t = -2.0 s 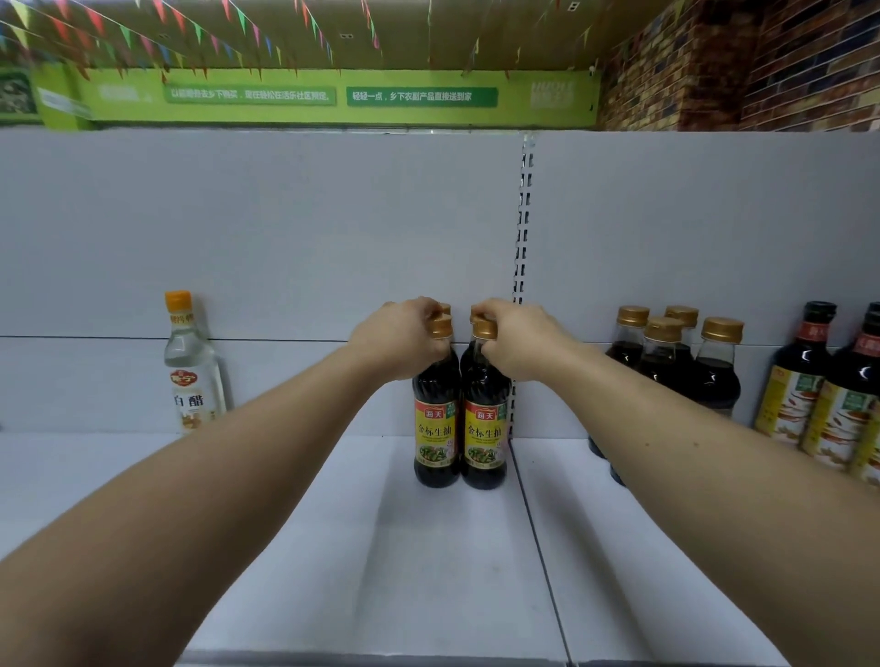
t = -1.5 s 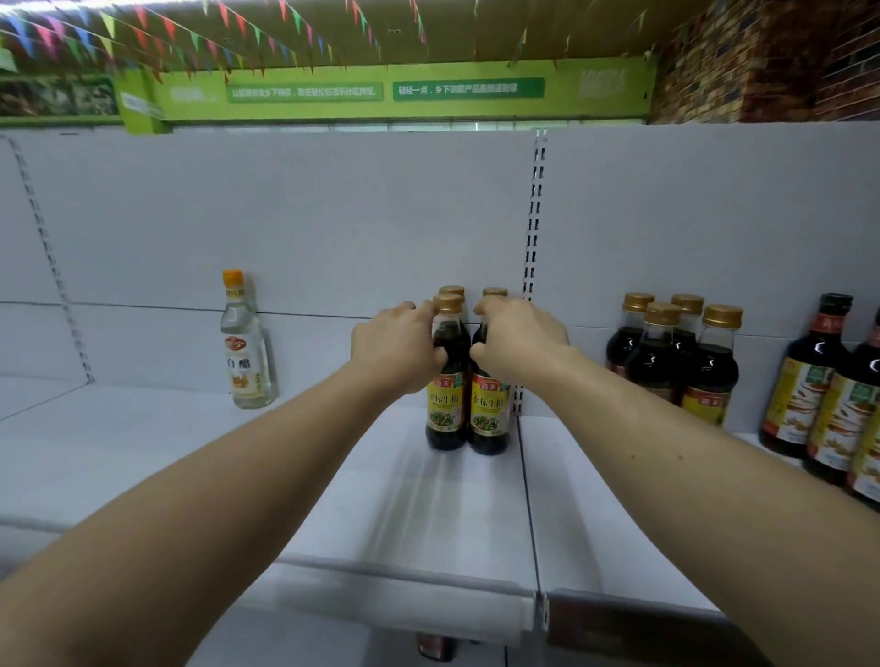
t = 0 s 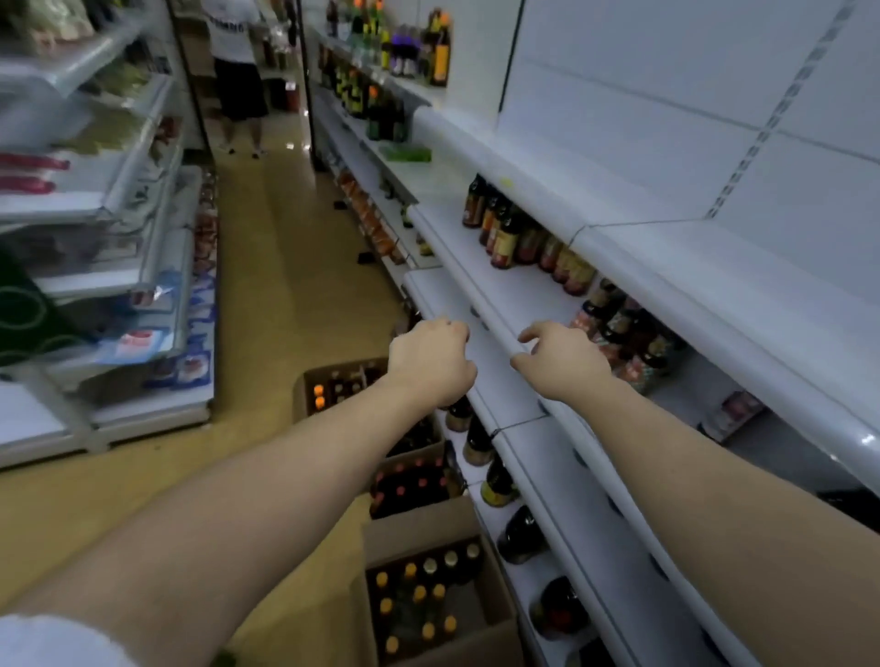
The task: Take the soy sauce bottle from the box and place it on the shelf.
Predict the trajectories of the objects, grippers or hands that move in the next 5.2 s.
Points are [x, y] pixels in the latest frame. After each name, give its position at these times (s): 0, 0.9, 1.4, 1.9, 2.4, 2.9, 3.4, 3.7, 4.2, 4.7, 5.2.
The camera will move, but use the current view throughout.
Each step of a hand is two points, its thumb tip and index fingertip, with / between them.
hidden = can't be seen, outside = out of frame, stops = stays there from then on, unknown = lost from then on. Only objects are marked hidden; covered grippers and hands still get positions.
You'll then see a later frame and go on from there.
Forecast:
soy sauce bottle with gold cap: hidden [454, 548] [454, 548] [459, 557] [466, 547] [476, 516] [481, 479] [495, 450] [513, 388] [576, 344] [767, 381]
soy sauce bottle with gold cap: [472, 557] [472, 557] [469, 550] [468, 561] [477, 558] [486, 532] [510, 492] [533, 460] [574, 401] [650, 382] outside
left hand: [468, 357]/[463, 342] [434, 553]/[428, 540] [453, 574]/[450, 549] [454, 572]/[452, 551] [466, 565]/[456, 549] [472, 532]/[462, 515] [486, 471]/[469, 453] [515, 430]/[491, 414] [545, 347]/[519, 326] [626, 300]/[592, 276] [846, 305]/[801, 285]
right hand: [512, 353]/[521, 332] [477, 548]/[475, 537] [471, 560]/[469, 544] [471, 561]/[469, 550] [483, 565]/[481, 551] [495, 533]/[495, 518] [515, 476]/[524, 464] [530, 430]/[549, 421] [581, 349]/[619, 352] [666, 315]/[712, 318] outside

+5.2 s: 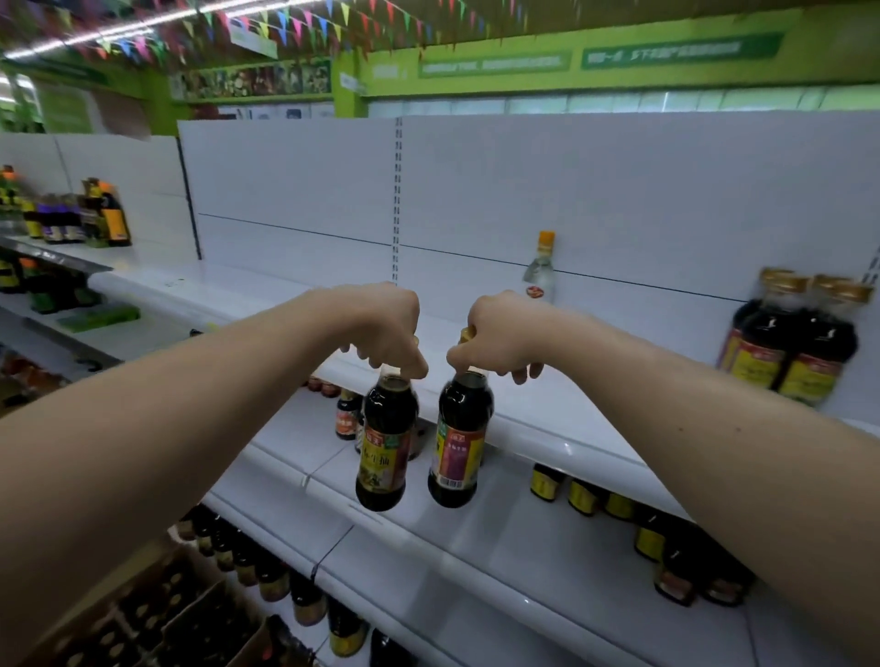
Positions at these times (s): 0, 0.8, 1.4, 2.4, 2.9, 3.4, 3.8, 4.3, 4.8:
soy sauce bottle with gold cap: [386, 437] [695, 403] [676, 353] [647, 329] [644, 327] [653, 325] [660, 331] [692, 344] [708, 349]
soy sauce bottle with gold cap: [461, 432] [812, 420] [752, 363] [695, 317] [690, 319] [692, 318] [696, 318] [730, 267] [730, 267]
left hand: [411, 369]/[388, 365] [729, 317]/[691, 315] [713, 288]/[686, 286] [676, 277]/[655, 276] [676, 274]/[656, 273] [683, 271]/[664, 269] [693, 273]/[671, 274] [735, 287]/[712, 277] [754, 292]/[728, 281]
right hand: [460, 359]/[487, 358] [775, 321]/[798, 319] [744, 296]/[768, 295] [706, 266]/[728, 262] [708, 272]/[717, 269] [719, 269]/[725, 266] [696, 269]/[726, 268] [734, 216]/[744, 214] [765, 225]/[776, 232]

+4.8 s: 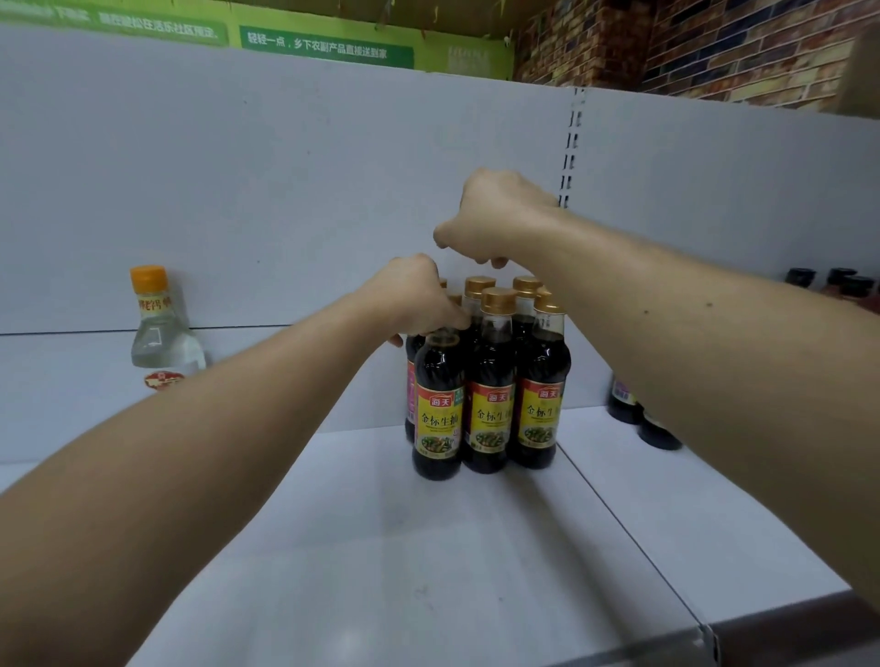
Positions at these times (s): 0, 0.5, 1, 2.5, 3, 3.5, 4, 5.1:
left hand: [467, 319]/[435, 308] [437, 374]/[392, 373] outside unknown
right hand: [455, 229]/[470, 239] [508, 348]/[523, 345] outside outside outside outside outside outside

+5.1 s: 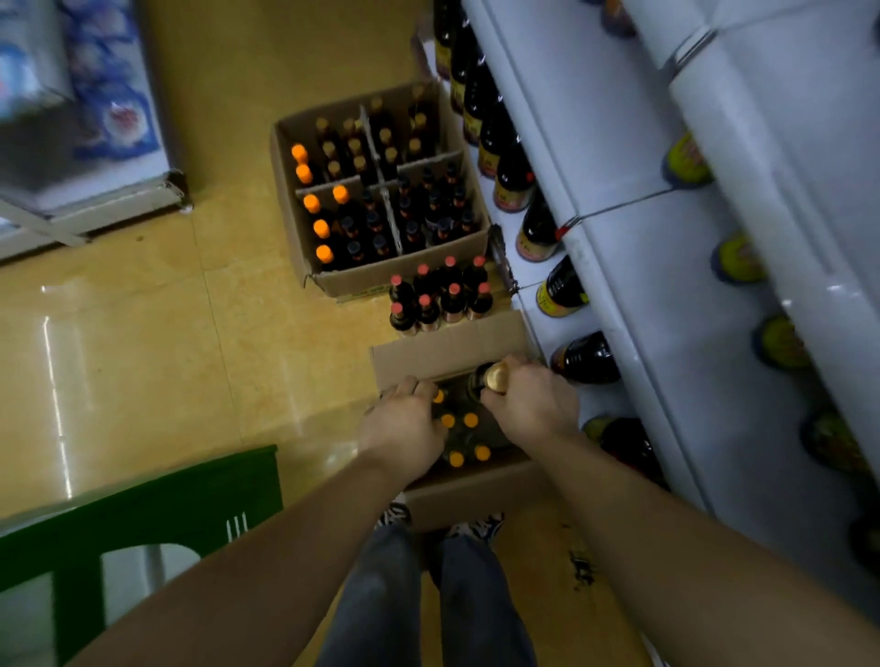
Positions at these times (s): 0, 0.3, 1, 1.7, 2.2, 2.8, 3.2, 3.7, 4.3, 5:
soy sauce bottle with gold cap: [490, 380] [513, 379] hidden hidden hidden hidden hidden hidden hidden hidden
left hand: [439, 420]/[433, 388] [440, 398]/[438, 345] [721, 285]/[738, 79] unknown
right hand: [483, 385]/[505, 369] [514, 371]/[556, 363] unknown

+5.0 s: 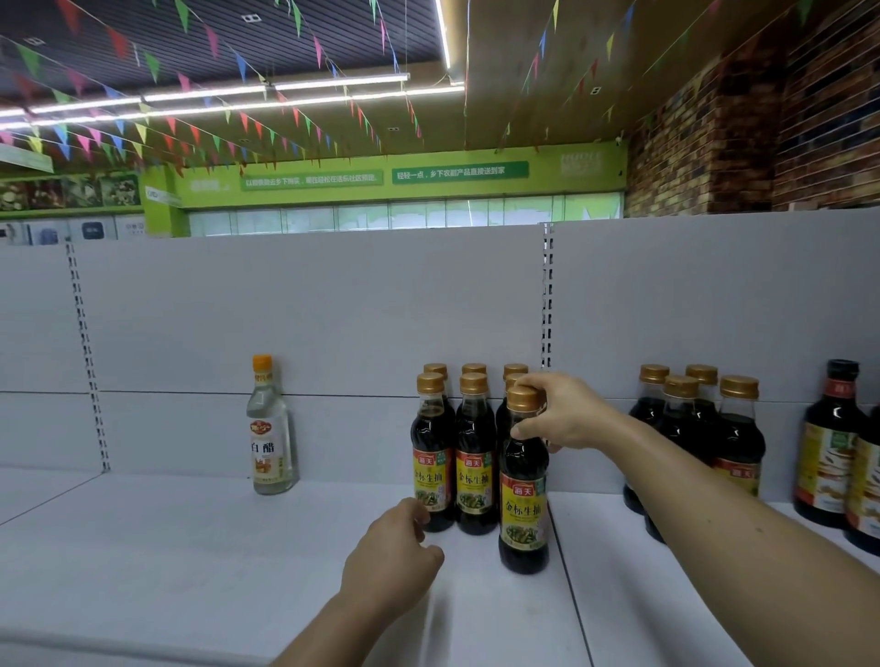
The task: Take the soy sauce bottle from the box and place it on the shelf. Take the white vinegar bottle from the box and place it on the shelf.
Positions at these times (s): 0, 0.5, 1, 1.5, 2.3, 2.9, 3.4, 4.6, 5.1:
soy sauce bottle with gold cap: [524, 485] [524, 484] [514, 516] stops
left hand: [431, 544]/[431, 511] [432, 549]/[429, 517] [351, 546]/[345, 519] outside/[62, 630] outside outside outside outside outside
right hand: [514, 434]/[516, 380] [511, 422]/[522, 375] [460, 429]/[468, 409] [197, 576]/[209, 555] outside outside outside outside outside

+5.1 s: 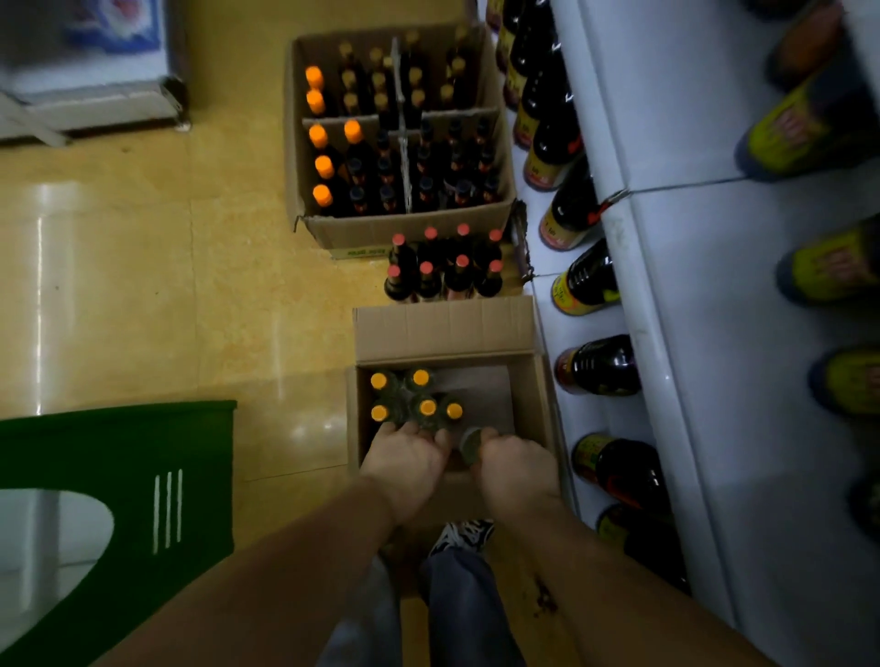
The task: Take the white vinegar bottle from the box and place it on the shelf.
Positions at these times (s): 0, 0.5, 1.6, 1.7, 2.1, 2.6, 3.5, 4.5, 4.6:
white vinegar bottle with orange cap: [428, 430] [378, 479] hidden hidden hidden hidden hidden hidden hidden
white vinegar bottle with orange cap: [473, 444] [514, 497] hidden hidden hidden hidden hidden hidden hidden
left hand: [433, 457]/[437, 430] [428, 453]/[419, 412] unknown
right hand: [487, 446]/[489, 442] [551, 472]/[575, 457] unknown

